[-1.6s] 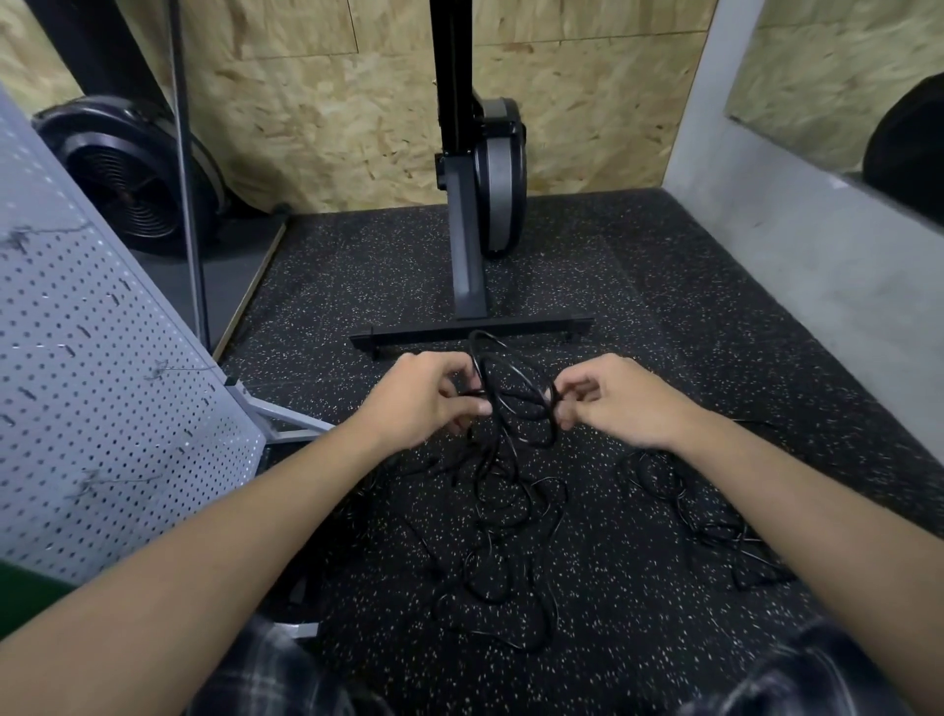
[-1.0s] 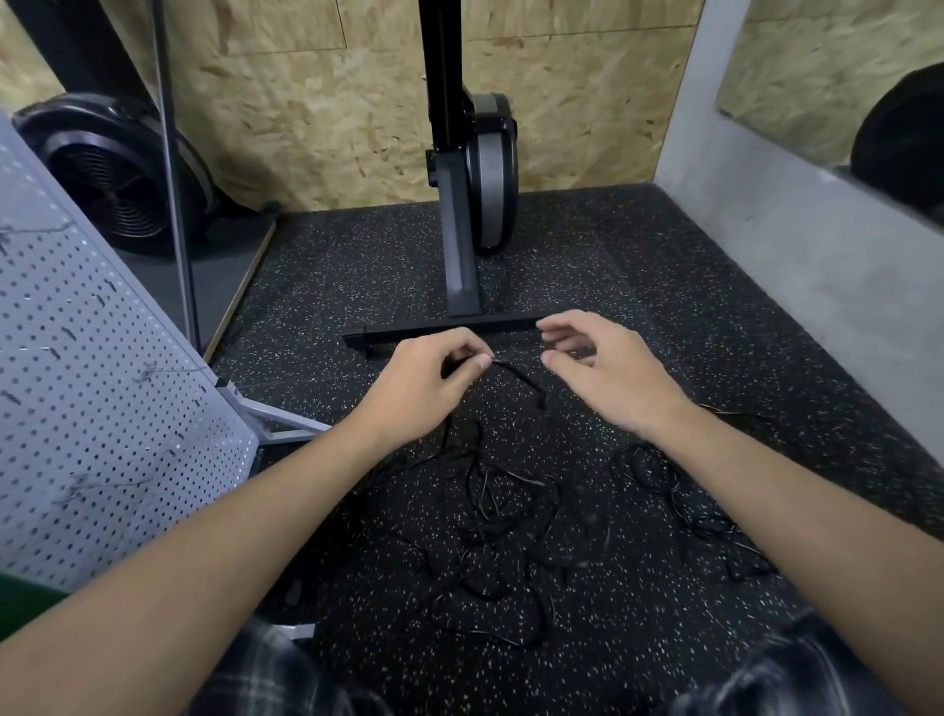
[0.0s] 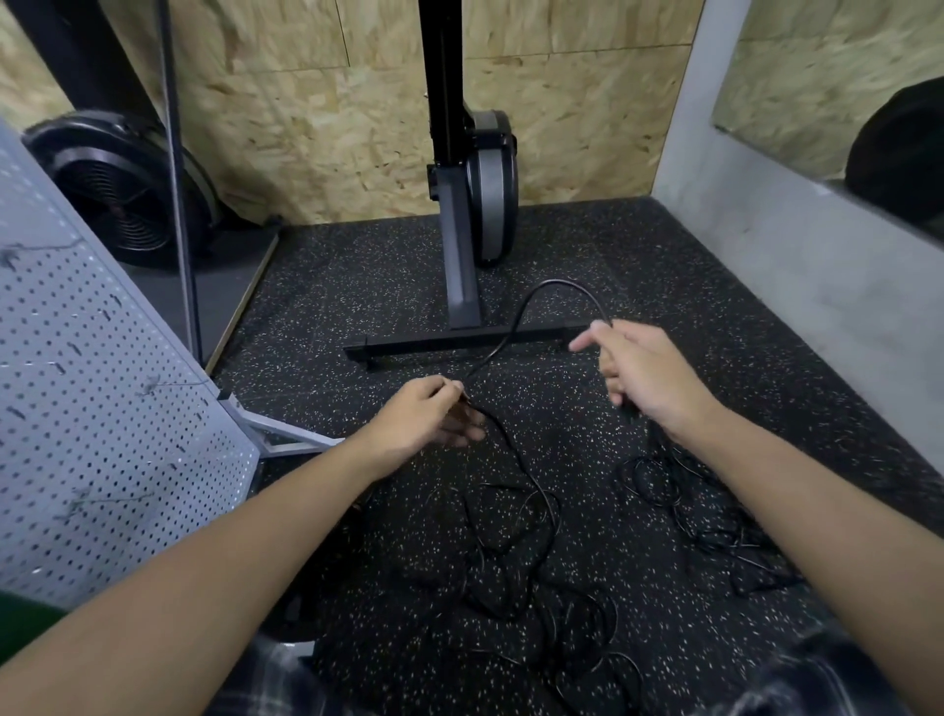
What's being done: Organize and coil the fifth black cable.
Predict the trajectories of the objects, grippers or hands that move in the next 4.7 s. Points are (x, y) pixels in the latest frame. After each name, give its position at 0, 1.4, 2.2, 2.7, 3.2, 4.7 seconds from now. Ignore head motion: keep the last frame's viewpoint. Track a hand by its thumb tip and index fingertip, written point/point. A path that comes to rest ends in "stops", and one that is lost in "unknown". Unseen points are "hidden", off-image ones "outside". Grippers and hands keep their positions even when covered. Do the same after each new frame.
long black power cable: (534, 487) (557, 489) (588, 453) (550, 431) (542, 419) (575, 390)
left hand: (456, 383)/(465, 402) (554, 441)/(543, 475) (523, 429)/(506, 441) (541, 396)/(521, 384) (513, 383)/(512, 408) (567, 422)/(564, 438)
right hand: (591, 324)/(569, 349) (582, 308)/(556, 306) (585, 325)/(606, 319) (521, 467)/(520, 442) (528, 433)/(526, 446) (558, 331)/(548, 352)

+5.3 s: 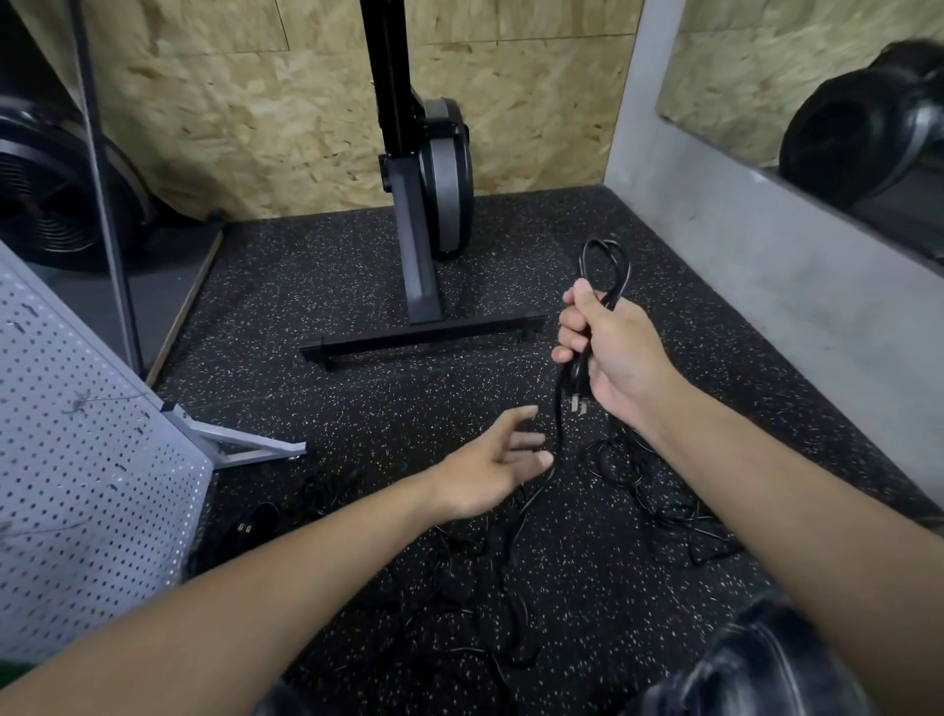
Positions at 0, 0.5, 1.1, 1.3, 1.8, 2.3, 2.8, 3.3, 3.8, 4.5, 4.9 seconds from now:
long black power cable: (575, 369) (595, 389) (527, 408) (519, 411) (512, 376) (533, 342) (520, 369) (558, 337) (575, 337) (535, 393) (516, 417)
left hand: (549, 456)/(542, 413) (509, 452)/(504, 462) (518, 402)/(499, 380) (500, 393)/(479, 374) (475, 350)/(472, 367) (461, 359)/(488, 380) (507, 419)/(495, 443) (511, 417)/(497, 453) (485, 442)/(469, 470) (507, 370)/(486, 359) (514, 372)/(474, 368)
right hand: (574, 283)/(564, 301) (574, 306)/(576, 336) (473, 449)/(491, 422) (495, 435)/(503, 430) (497, 385)/(494, 409) (505, 348)/(489, 355) (485, 373)/(468, 362) (533, 323)/(512, 326) (559, 300)/(548, 320) (491, 324)/(486, 350) (472, 457)/(481, 452)

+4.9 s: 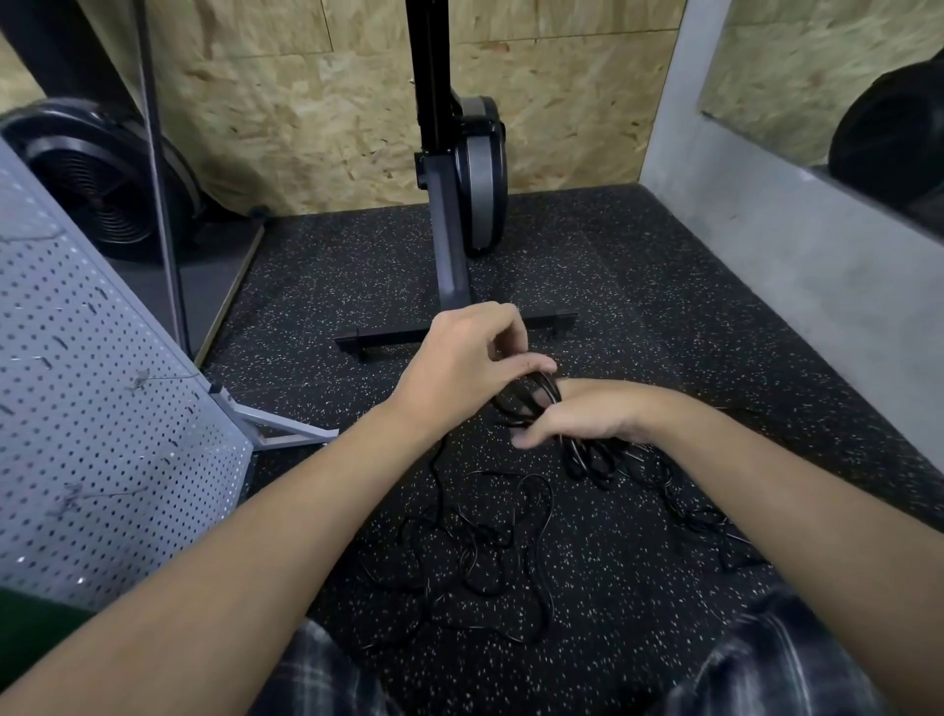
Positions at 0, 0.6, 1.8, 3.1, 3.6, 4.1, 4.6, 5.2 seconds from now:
long black power cable: (553, 406) (561, 375) (542, 385) (577, 356) (569, 364) (568, 361) (591, 335) (584, 354)
left hand: (554, 361)/(514, 356) (487, 346)/(486, 350) (494, 347)/(480, 364) (474, 346)/(482, 349) (533, 379)/(548, 367) (557, 386)/(533, 377) (557, 437)/(545, 447) (544, 382)/(533, 381)
right hand: (508, 444)/(516, 440) (522, 360)/(515, 398) (517, 409)/(524, 417) (555, 321)/(557, 359) (528, 337)/(535, 367) (534, 331)/(529, 357) (562, 303)/(556, 322) (535, 337)/(559, 368)

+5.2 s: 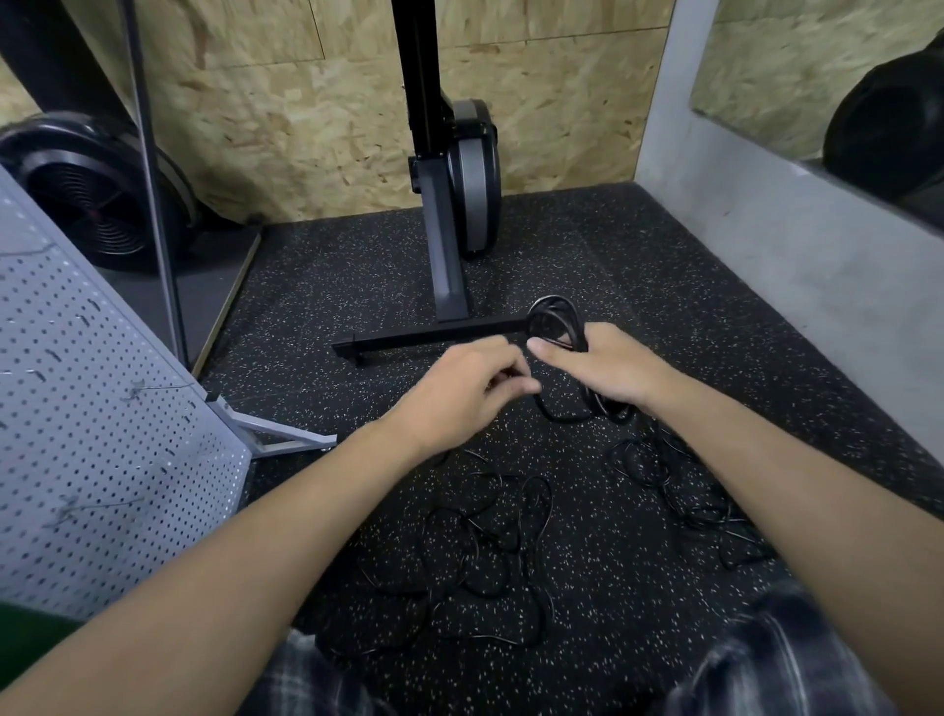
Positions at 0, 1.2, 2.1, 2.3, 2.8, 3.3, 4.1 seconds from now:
long black power cable: (572, 354) (560, 349) (587, 327) (604, 315) (573, 370) (537, 413) (564, 338)
left hand: (532, 383)/(522, 383) (468, 369)/(473, 409) (556, 427)/(544, 447) (542, 435)/(528, 455) (534, 400)/(509, 378) (527, 387)/(513, 371) (476, 356)/(481, 400)
right hand: (523, 338)/(548, 370) (529, 342)/(516, 360) (543, 312)/(560, 321) (564, 305)/(573, 314) (512, 330)/(545, 377) (501, 451)/(537, 450) (536, 321)/(526, 337)

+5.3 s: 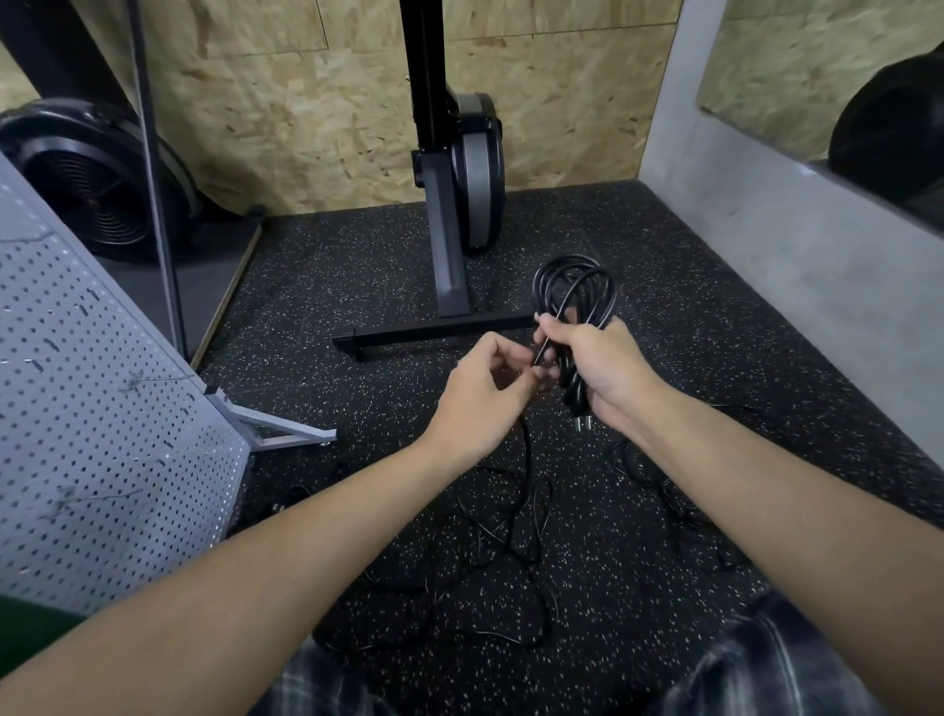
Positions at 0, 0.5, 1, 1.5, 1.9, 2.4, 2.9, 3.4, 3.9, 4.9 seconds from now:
long black power cable: (572, 325) (627, 295) (572, 364) (544, 404) (553, 385) (562, 331) (567, 335) (609, 321) (556, 385) (571, 345)
left hand: (537, 367)/(531, 366) (523, 393)/(528, 415) (563, 387)/(528, 368) (552, 386)/(506, 362) (505, 339)/(497, 361) (489, 352)/(501, 371) (548, 385)/(555, 377) (516, 443)/(499, 452) (518, 395)/(497, 380) (497, 352)/(481, 358)
right hand: (542, 323)/(536, 333) (598, 282)/(590, 284) (524, 323)/(542, 387) (527, 440)/(541, 435) (518, 403)/(515, 417) (524, 340)/(522, 361) (526, 344)/(528, 355) (566, 331)/(574, 328) (492, 397)/(539, 401) (541, 345)/(516, 354)

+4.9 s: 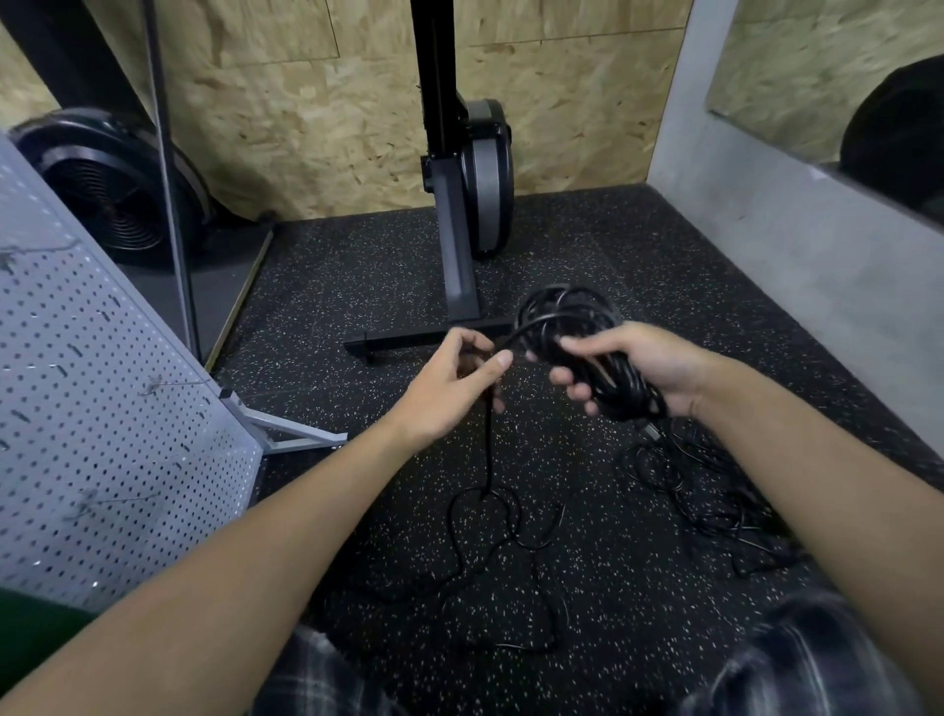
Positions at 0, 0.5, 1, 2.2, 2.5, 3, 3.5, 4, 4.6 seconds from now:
long black power cable: (587, 351) (597, 314) (587, 320) (570, 385) (571, 406) (597, 352) (585, 346) (576, 348) (649, 317)
left hand: (513, 358)/(496, 364) (510, 333)/(524, 369) (555, 362)/(545, 417) (556, 388)/(506, 373) (560, 389)/(520, 374) (502, 369)/(477, 388) (508, 356)/(519, 396) (553, 385)/(554, 439) (548, 420)/(539, 447)
right hand: (558, 352)/(531, 361) (564, 309)/(551, 320) (536, 340)/(546, 336) (518, 398)/(561, 417) (537, 442)/(551, 432) (592, 386)/(565, 372) (564, 381)/(549, 372) (540, 375)/(539, 378) (602, 320)/(615, 328)

